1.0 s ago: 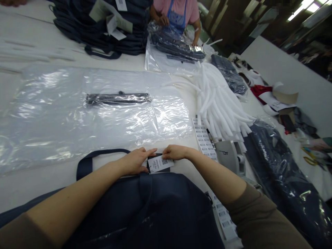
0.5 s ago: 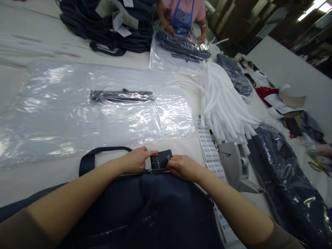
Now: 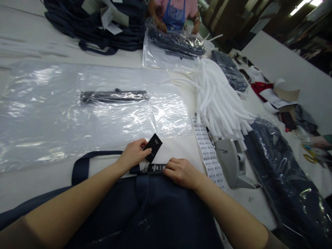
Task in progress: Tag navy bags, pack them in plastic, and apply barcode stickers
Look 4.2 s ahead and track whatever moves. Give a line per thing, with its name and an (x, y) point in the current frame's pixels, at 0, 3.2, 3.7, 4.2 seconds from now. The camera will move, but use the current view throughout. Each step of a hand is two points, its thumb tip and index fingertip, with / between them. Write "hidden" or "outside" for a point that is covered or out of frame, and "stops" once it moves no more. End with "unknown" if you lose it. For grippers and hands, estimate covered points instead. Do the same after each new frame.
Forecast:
navy fabric bag: (127, 214) hidden hidden (105, 225)

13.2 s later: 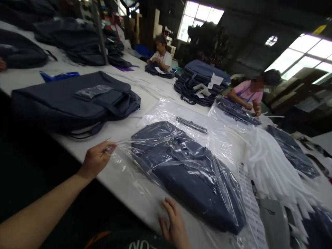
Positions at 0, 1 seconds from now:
navy fabric bag: (184, 173) (178, 168)
left hand: (115, 146)/(116, 145) (147, 190)/(150, 186)
right hand: (166, 214)/(164, 202) (189, 199)/(184, 182)

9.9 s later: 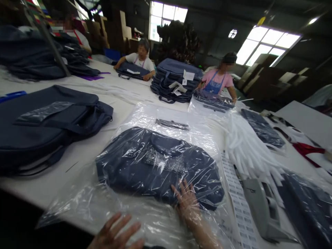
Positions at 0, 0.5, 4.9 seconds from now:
navy fabric bag: (158, 167) (155, 167) (162, 177)
left hand: (118, 235)/(138, 237) (138, 223)/(133, 226) (126, 184)/(125, 179)
right hand: (177, 205)/(172, 187) (171, 206)/(171, 186) (236, 230)/(233, 235)

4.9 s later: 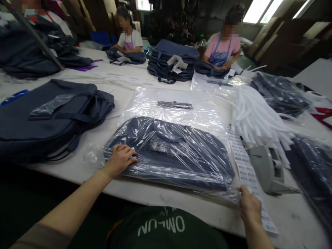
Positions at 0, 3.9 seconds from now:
clear plastic bag: (167, 158) (173, 154)
right hand: (240, 186)/(237, 190) (291, 176)/(292, 175)

